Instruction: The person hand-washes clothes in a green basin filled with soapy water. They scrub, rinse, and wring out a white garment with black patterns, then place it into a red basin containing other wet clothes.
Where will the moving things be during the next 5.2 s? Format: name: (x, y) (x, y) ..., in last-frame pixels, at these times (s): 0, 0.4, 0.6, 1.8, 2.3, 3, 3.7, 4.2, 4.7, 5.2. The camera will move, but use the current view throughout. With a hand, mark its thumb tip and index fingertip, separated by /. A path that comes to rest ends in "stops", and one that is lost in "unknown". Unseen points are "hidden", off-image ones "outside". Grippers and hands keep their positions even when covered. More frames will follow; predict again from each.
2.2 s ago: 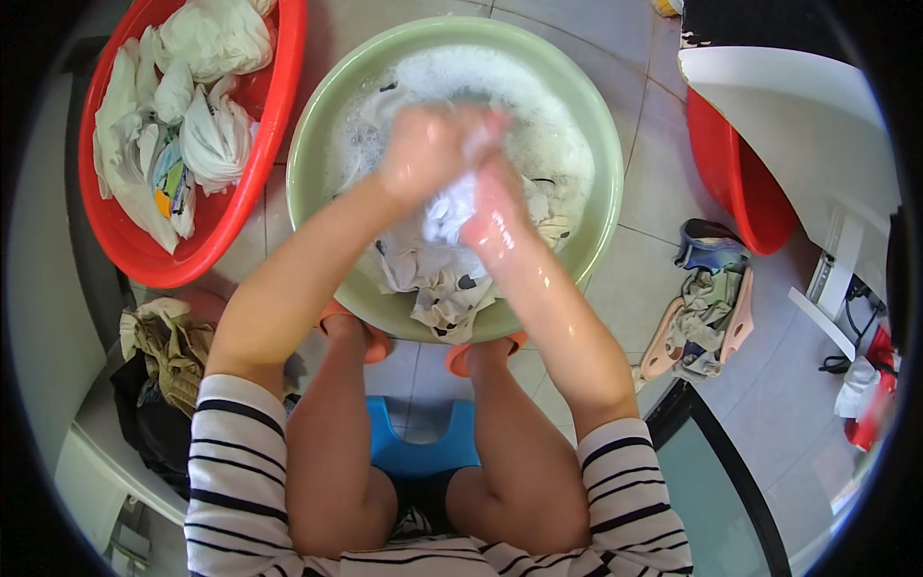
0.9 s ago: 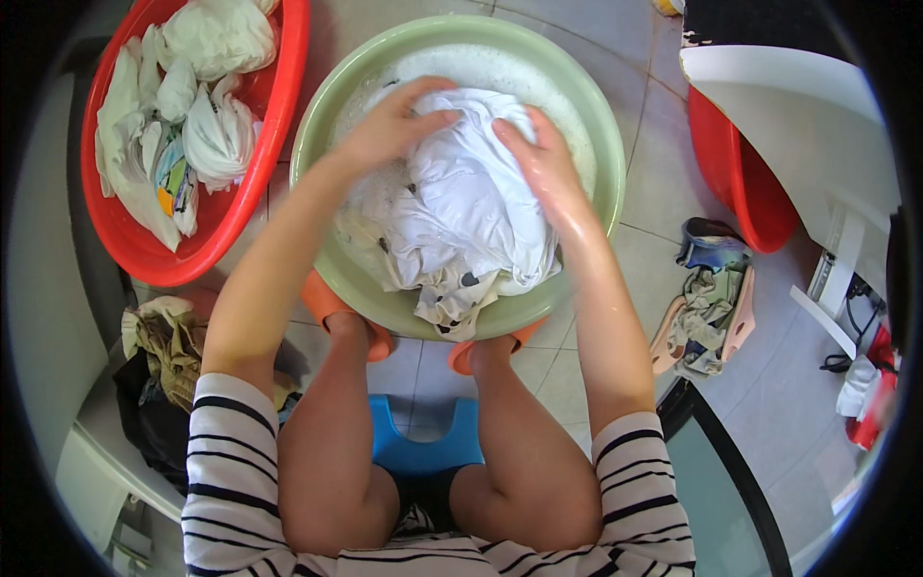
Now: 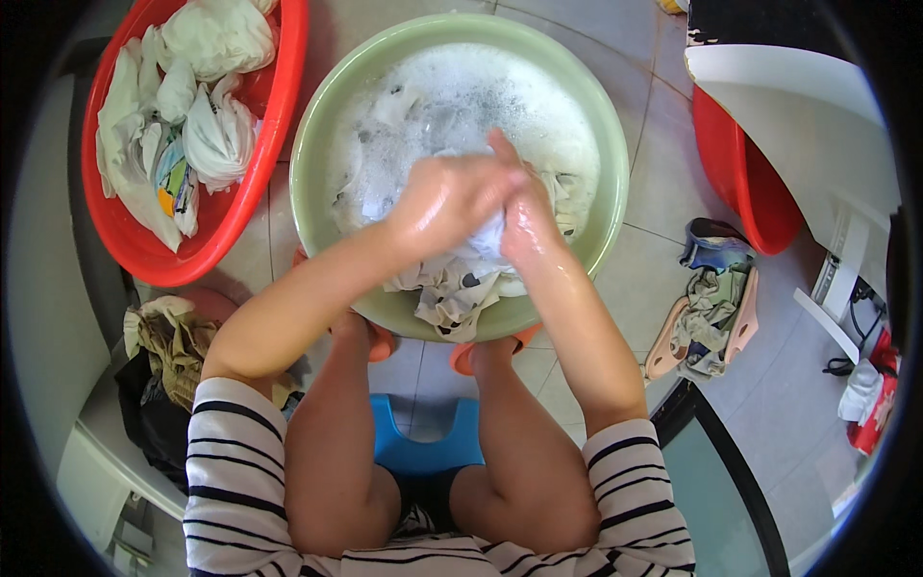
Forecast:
plain white garment: (476, 228) (488, 209) (491, 212) (466, 182) (483, 225) (465, 185) (466, 192) (469, 213) (463, 200) (462, 200)
left hand: (515, 182)/(501, 181) (448, 165)/(448, 175) (432, 193)/(435, 183) (396, 131)/(402, 112) (509, 158)/(507, 154) (411, 78)/(408, 69) (485, 151)/(478, 135) (515, 194)/(508, 182) (454, 151)/(462, 133) (488, 145)/(483, 127)
right hand: (500, 132)/(475, 148) (547, 159)/(530, 165) (551, 160)/(535, 162) (554, 110)/(541, 117) (491, 109)/(467, 113) (499, 118)/(500, 130) (483, 96)/(457, 106) (475, 136)/(445, 139) (496, 139)/(503, 135) (484, 108)/(475, 112)

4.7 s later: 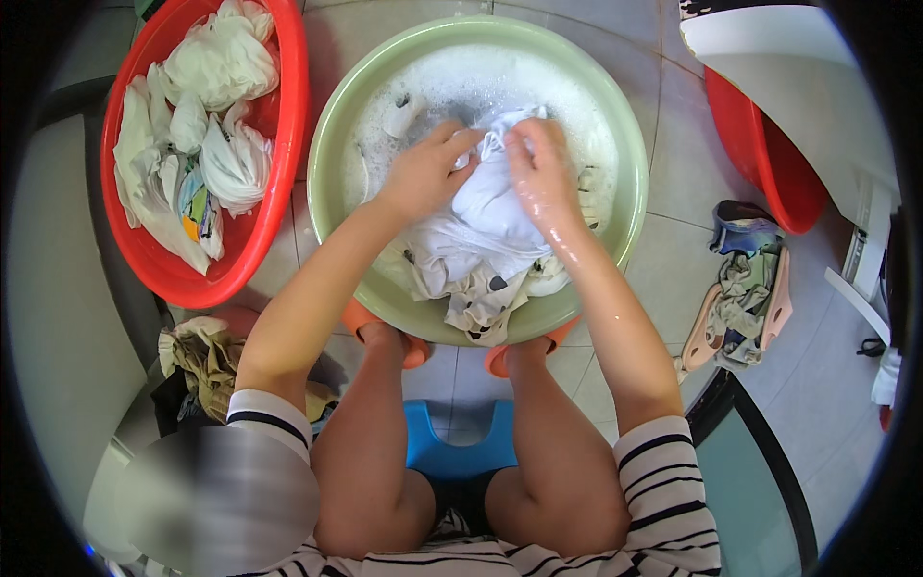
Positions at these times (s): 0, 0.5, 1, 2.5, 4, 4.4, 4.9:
plain white garment: (483, 202) (481, 202) (463, 211) (478, 238) (478, 231) (486, 234) (463, 219)
left hand: (469, 154)/(475, 135) (501, 145)/(494, 128) (476, 148)/(461, 140) (515, 184)/(510, 172) (524, 191)/(510, 179) (497, 192)/(478, 197) (416, 246)/(408, 241)
right hand: (509, 138)/(516, 134) (494, 109)/(486, 113) (470, 136)/(454, 150) (498, 106)/(478, 112) (484, 117)/(463, 117) (493, 130)/(485, 159) (551, 239)/(558, 231)

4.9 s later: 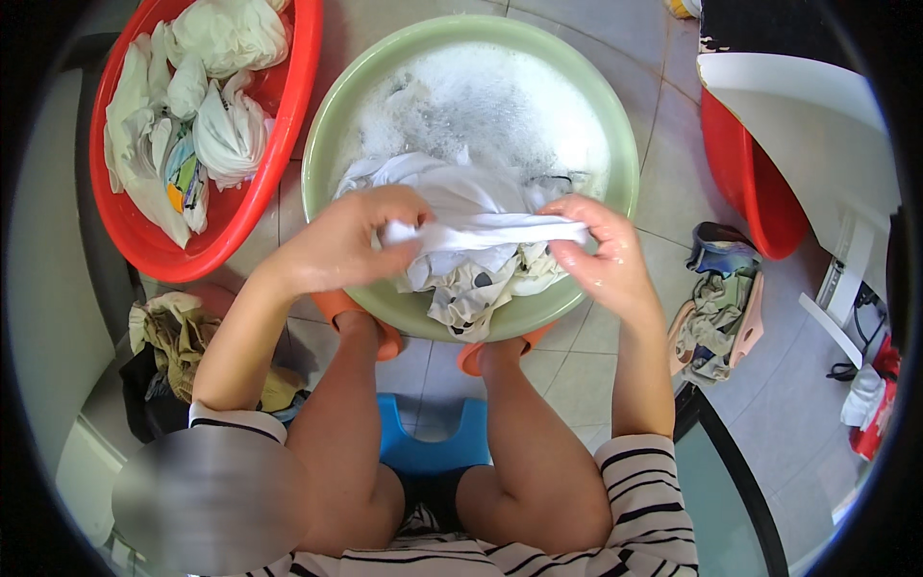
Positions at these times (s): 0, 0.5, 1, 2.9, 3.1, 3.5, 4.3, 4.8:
plain white garment: (464, 213) (456, 203) (437, 218) (474, 185) (460, 205) (426, 181) (466, 208) (465, 203)
left hand: (414, 235)/(406, 229) (450, 135)/(439, 119) (497, 111)/(474, 124) (462, 89)/(467, 99) (481, 144)/(472, 123) (541, 199)/(535, 184) (432, 284)/(424, 272) (416, 268)/(436, 234)
right hand: (547, 242)/(555, 235) (509, 130)/(512, 124) (476, 115)/(452, 122) (541, 118)/(527, 126) (502, 139)/(502, 130) (513, 128)/(476, 125) (547, 263)/(555, 257) (504, 280)/(509, 264)

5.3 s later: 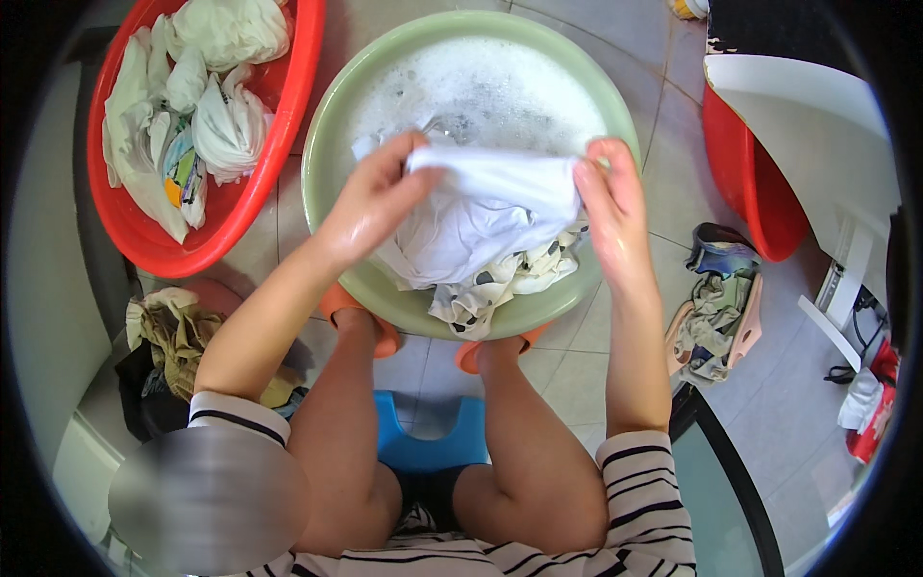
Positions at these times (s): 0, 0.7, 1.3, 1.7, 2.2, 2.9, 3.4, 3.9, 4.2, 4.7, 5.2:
plain white garment: (473, 202) (427, 178) (481, 207) (469, 207) (472, 215) (464, 184) (441, 181) (460, 195) (470, 174) (457, 207) (431, 188)
left hand: (438, 176)/(443, 163) (549, 191)/(532, 186) (467, 175)/(463, 163) (388, 227)/(395, 210) (405, 279)/(419, 256) (463, 113)/(462, 92) (521, 174)/(509, 167) (450, 83)/(448, 111) (441, 75)/(439, 72) (507, 147)/(511, 135) (526, 178)/(510, 172)
right hand: (577, 168)/(580, 160) (513, 105)/(481, 103) (596, 120)/(567, 148) (573, 229)/(568, 202) (586, 256)/(601, 246) (529, 132)/(532, 108) (493, 97)/(469, 109) (485, 136)/(473, 141) (544, 124)/(545, 109) (506, 108)/(480, 111) (488, 133)/(465, 142)

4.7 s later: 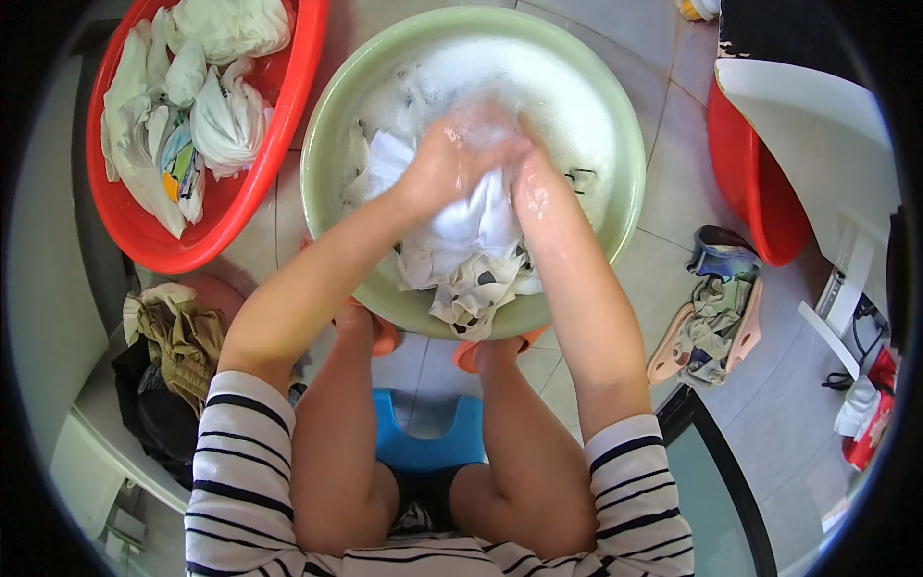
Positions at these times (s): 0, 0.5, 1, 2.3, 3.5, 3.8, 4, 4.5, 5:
plain white garment: (459, 205) (432, 185) (467, 188) (481, 184) (483, 177) (467, 203) (464, 204) (470, 183) (489, 162)
left hand: (511, 145)/(515, 132) (530, 177)/(515, 170) (454, 143)/(463, 120) (489, 98)/(485, 76) (429, 55)/(442, 90) (483, 149)/(489, 118) (461, 142)/(470, 113) (516, 198)/(521, 178) (437, 129)/(433, 92)
right hand: (511, 105)/(484, 107) (492, 130)/(468, 139) (514, 125)/(527, 113) (559, 123)/(537, 120) (564, 125)/(553, 126) (499, 132)/(507, 119) (491, 144)/(508, 135) (500, 108)/(478, 113) (564, 137)/(589, 99)

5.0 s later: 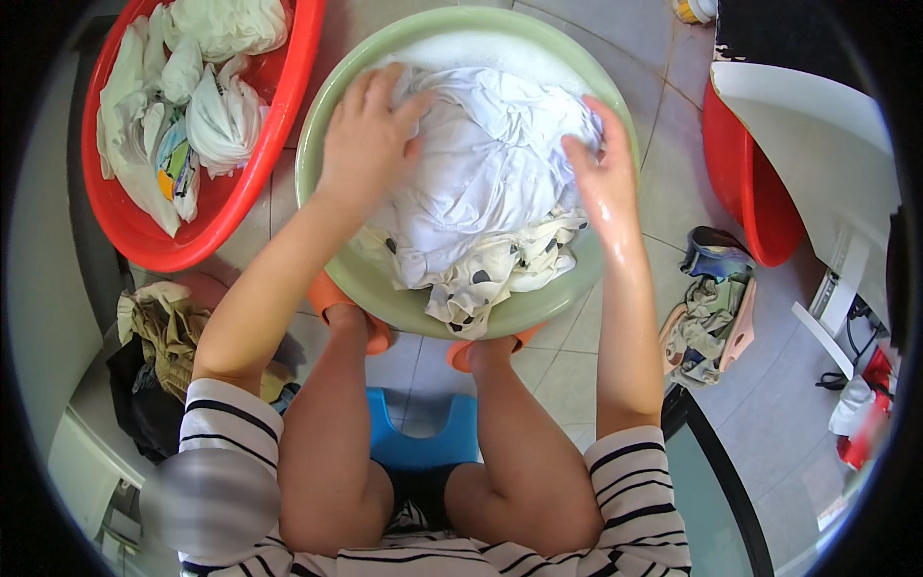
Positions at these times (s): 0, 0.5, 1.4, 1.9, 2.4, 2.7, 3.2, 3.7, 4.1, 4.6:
plain white garment: (483, 162) (447, 208) (539, 269) (503, 248) (497, 246) (486, 262) (518, 299) (522, 284) (549, 259) (556, 306)
left hand: (432, 129)/(428, 92) (445, 164)/(435, 145) (482, 226)/(468, 146) (543, 376)/(572, 342) (436, 226)/(456, 175) (433, 193)/(492, 164) (519, 343)/(564, 302) (520, 217)/(538, 212) (499, 301)/(555, 186) (555, 366)/(554, 288)
right hand: (557, 137)/(583, 100) (482, 172)/(481, 159) (694, 432)/(712, 256) (589, 217)/(530, 212) (588, 237)/(548, 209) (558, 237)/(504, 208) (522, 213)/(507, 201) (516, 305)/(544, 281) (653, 234)/(621, 201) (550, 238)/(520, 214)

